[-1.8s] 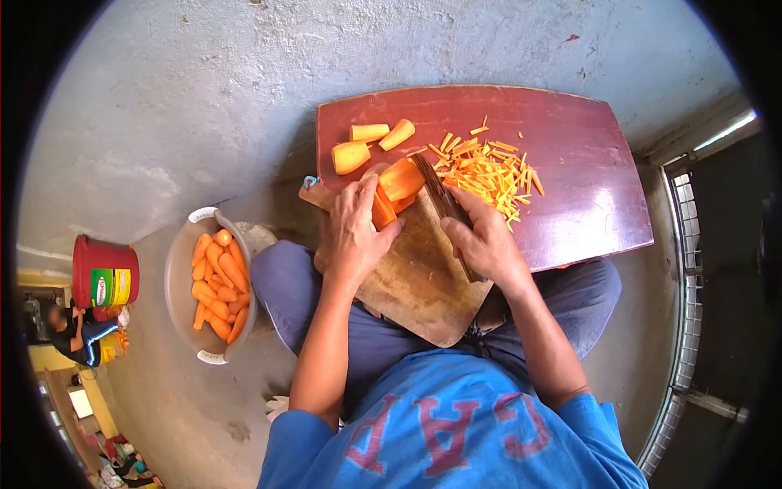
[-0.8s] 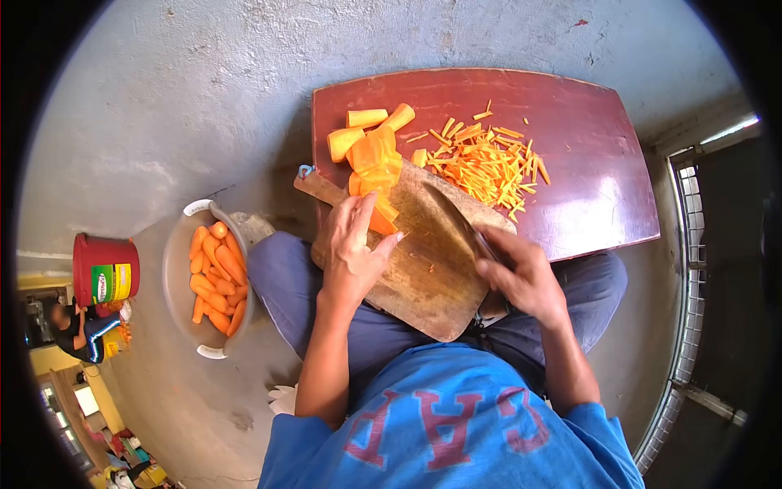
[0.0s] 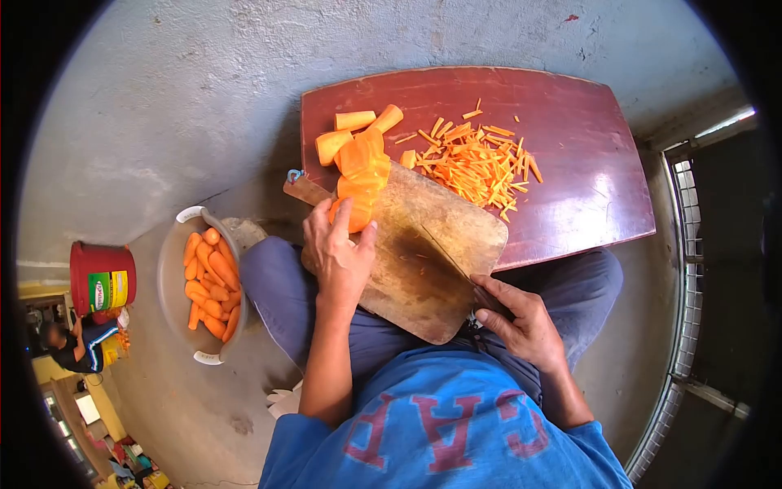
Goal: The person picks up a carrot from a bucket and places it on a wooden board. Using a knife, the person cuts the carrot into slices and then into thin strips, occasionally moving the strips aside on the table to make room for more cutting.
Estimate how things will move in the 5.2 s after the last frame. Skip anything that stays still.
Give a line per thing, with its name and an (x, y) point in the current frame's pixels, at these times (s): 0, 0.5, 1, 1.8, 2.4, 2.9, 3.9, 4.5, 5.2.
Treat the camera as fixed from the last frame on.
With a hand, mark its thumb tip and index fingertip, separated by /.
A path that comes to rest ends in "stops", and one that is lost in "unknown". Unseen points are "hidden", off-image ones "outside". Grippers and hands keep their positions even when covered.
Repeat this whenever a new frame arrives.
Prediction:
kitchen knife with dark blade: (466, 275) (469, 270) (467, 273) (460, 287) (464, 281) (464, 278) (450, 270) (445, 266) (443, 270)
small stack of carrot slices: (356, 215) (395, 248) (406, 246) (406, 249) (404, 242) (408, 248) (411, 239) stops
left hand: (370, 228)/(349, 198) (403, 259)/(393, 228) (396, 267)/(396, 219) (407, 270)/(408, 227) (391, 241)/(387, 233) (409, 269)/(406, 226) (422, 270)/(421, 245) (417, 272)/(420, 246) (416, 272)/(420, 248)
right hand: (476, 315)/(474, 277) (481, 312)/(481, 275) (479, 311)/(478, 274) (472, 327)/(470, 290) (478, 319)/(474, 284) (477, 312)/(474, 278) (468, 313)/(465, 273) (465, 304)/(460, 268) (459, 307)/(453, 271)

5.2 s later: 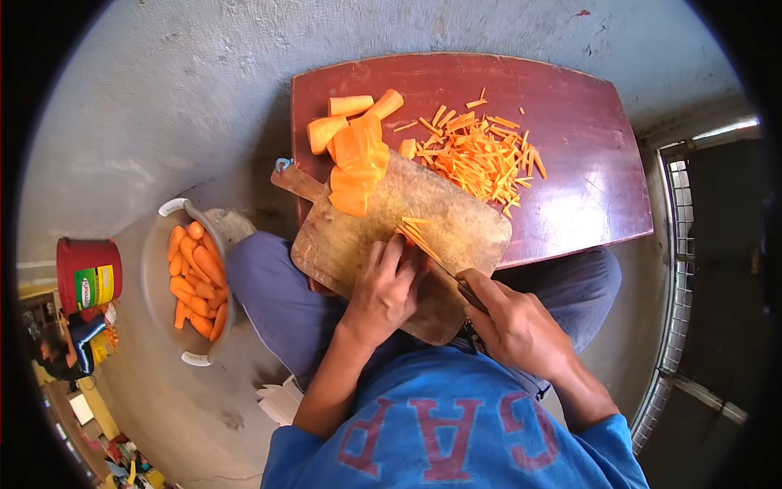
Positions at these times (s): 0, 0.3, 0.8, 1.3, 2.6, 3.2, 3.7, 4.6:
kitchen knife with dark blade: (448, 273) (444, 273) (431, 260) (439, 269) (426, 261) (425, 266) (435, 276) (431, 276)
left hand: (416, 271)/(421, 246) (418, 271)/(421, 249) (418, 272)/(421, 253) (414, 272)/(419, 253) (408, 273)/(417, 257) (403, 279)/(419, 260) stops
right hand: (465, 312)/(460, 274) (460, 312)/(457, 271) (455, 302)/(449, 265) (458, 308)/(453, 271) (453, 303)/(444, 262) (454, 309)/(443, 269) (458, 313)/(450, 271) (455, 310)/(451, 280)

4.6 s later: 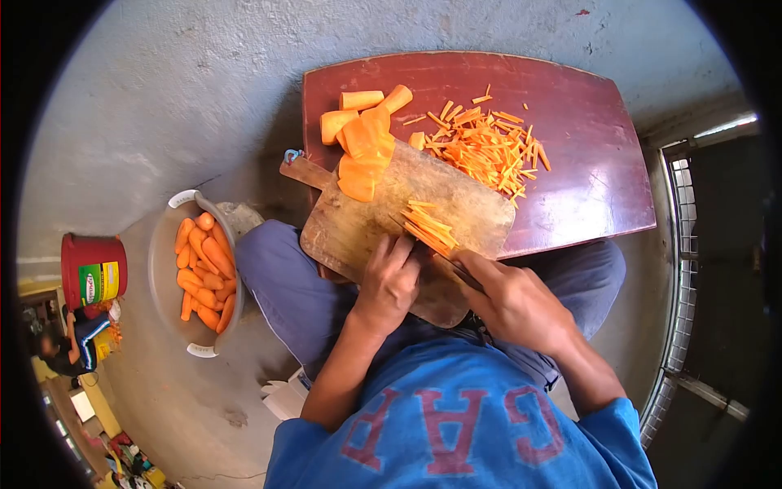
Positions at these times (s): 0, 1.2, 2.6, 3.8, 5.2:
kitchen knife with dark blade: (441, 258) (457, 268) (456, 270) (446, 265) (435, 257)
right hand: (465, 291)/(461, 262) (481, 312)/(471, 259) (476, 308)/(466, 260) (469, 305)/(460, 259) (458, 293)/(448, 249)

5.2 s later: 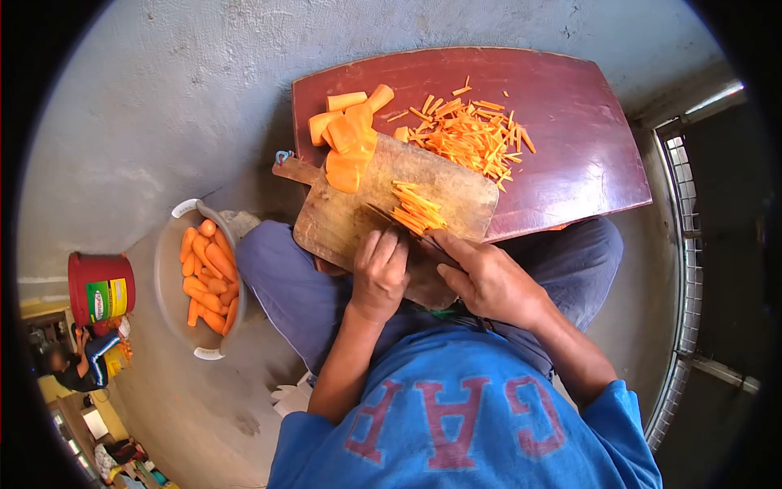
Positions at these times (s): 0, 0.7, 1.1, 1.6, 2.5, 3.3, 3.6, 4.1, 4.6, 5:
kitchen knife with dark blade: (420, 238) (454, 195) (509, 140) (472, 181) (447, 241) (452, 253) (443, 245) (430, 239) (437, 246) (423, 233)
small stack of carrot slices: (417, 209) (442, 169) (474, 142) hidden hidden hidden hidden hidden hidden hidden
small stack of carrot slices: hidden hidden (348, 133) (348, 135) (404, 232) stops
left hand: (398, 254)/(404, 235) (372, 233)/(376, 223) (363, 209)/(359, 192) (359, 156)/(346, 121) (416, 256)/(400, 222) (419, 249)/(409, 217) (422, 251)/(412, 224) (420, 247)/(412, 222) (417, 253)/(419, 227) (420, 253)/(420, 230)
right hand: (446, 273)/(432, 230) (478, 225)/(470, 194) (528, 164)/(522, 141) (489, 213)/(482, 179) (461, 283)/(456, 236) (477, 302)/(471, 250) (468, 287)/(461, 245) (452, 278)/(444, 238) (459, 285)/(449, 243) (447, 276)/(439, 240)

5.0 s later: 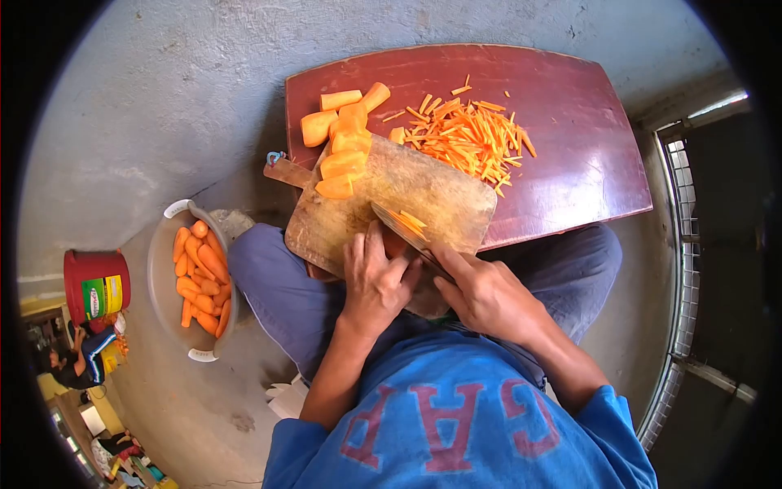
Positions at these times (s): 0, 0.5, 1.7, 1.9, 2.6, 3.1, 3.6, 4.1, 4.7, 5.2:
kitchen knife with dark blade: (418, 243) (429, 260) (422, 249) (444, 269) (435, 262) (417, 252) (424, 259) (441, 267) (415, 250) (434, 258)
left hand: (414, 261)/(416, 238) (413, 263)/(416, 238) (414, 261)/(413, 237) (414, 261)/(413, 235) (414, 260)/(414, 234) (413, 260)/(412, 236) (415, 267)/(419, 238) (417, 269)/(412, 245) (411, 264)/(409, 238) (403, 253)/(398, 230)
right hand: (442, 288)/(434, 250) (456, 302)/(449, 264) (443, 285)/(437, 252) (461, 300)/(455, 267) (454, 296)/(447, 257) (442, 292)/(437, 258) (452, 297)/(441, 253) (462, 303)/(451, 260) (440, 284)/(425, 243) (458, 297)/(444, 257)

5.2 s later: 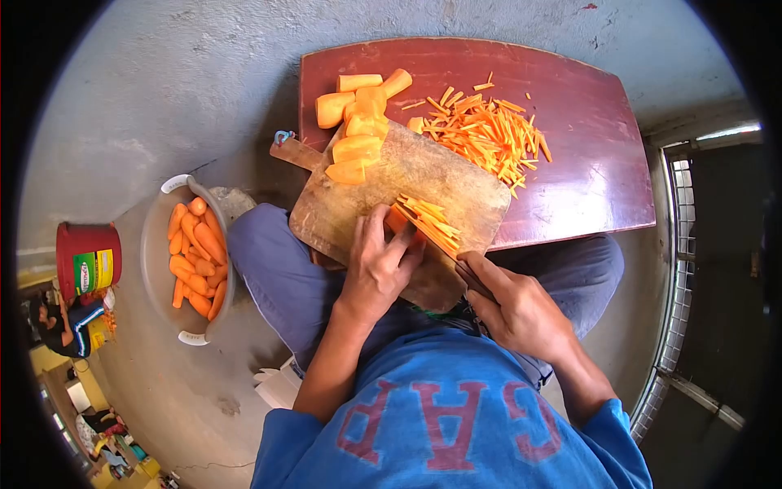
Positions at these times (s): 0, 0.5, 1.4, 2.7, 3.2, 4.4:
kitchen knife with dark blade: (450, 256) (425, 231) (424, 241) (433, 255) (429, 250) (422, 241)
left hand: (414, 247)/(411, 223) (414, 245)/(414, 221) (416, 245)/(413, 224) (407, 248)/(410, 224) (392, 252)/(406, 231) (411, 250)/(409, 221)
right hand: (470, 297)/(460, 256) (444, 269)/(437, 232) (445, 277)/(434, 232) (453, 295)/(443, 252) (447, 287)/(440, 247) (438, 279)/(428, 237)

